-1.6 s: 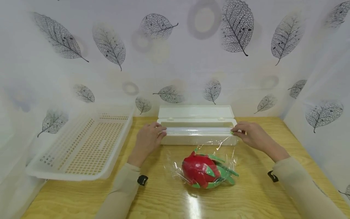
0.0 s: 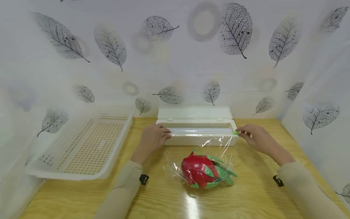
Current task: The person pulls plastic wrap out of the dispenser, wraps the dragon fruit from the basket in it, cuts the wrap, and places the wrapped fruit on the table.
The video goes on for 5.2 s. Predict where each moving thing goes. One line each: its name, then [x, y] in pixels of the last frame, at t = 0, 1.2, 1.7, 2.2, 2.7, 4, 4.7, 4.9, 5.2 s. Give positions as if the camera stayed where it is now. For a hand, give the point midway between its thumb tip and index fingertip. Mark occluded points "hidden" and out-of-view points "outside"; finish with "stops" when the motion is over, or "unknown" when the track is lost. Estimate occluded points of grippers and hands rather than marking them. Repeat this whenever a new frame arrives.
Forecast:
red and green dragon fruit: [204, 171] [204, 171] [203, 171] [203, 178] stops
clear plastic wrap sheet: [201, 160] [202, 161] [201, 163] [202, 173] [201, 172] [200, 173] [200, 175] [200, 175] [200, 177]
left hand: [171, 135] [191, 172] [192, 170] [193, 176] [188, 173] [166, 155] [165, 157] [163, 159] [159, 169]
right hand: [239, 135] [221, 173] [215, 171] [216, 180] [217, 177] [228, 154] [232, 152] [231, 153] [233, 166]

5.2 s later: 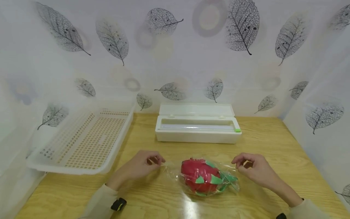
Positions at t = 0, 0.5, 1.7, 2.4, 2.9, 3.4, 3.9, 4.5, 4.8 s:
left hand: [160, 166] [165, 161] [206, 160] [199, 155] [177, 152] [179, 153] [186, 171] [183, 162] [187, 166]
right hand: [235, 165] [236, 165] [232, 162] [228, 176] [220, 178] [219, 183] [223, 186] [222, 183] [226, 185]

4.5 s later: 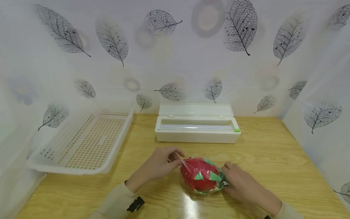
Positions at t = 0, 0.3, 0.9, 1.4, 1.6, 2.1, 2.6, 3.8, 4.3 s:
red and green dragon fruit: [203, 175] [203, 175] [200, 170] [199, 161] [200, 158] [199, 160] [199, 163] [203, 165] hidden
clear plastic wrap sheet: [203, 176] [203, 176] [200, 171] [199, 161] [200, 159] [199, 161] [199, 164] [203, 166] hidden
left hand: [182, 162] [186, 166] [175, 169] [179, 157] [184, 157] [175, 158] [174, 158] [183, 160] unknown
right hand: [221, 182] [225, 184] [225, 169] [227, 169] [227, 167] [226, 166] [225, 166] [225, 172] unknown

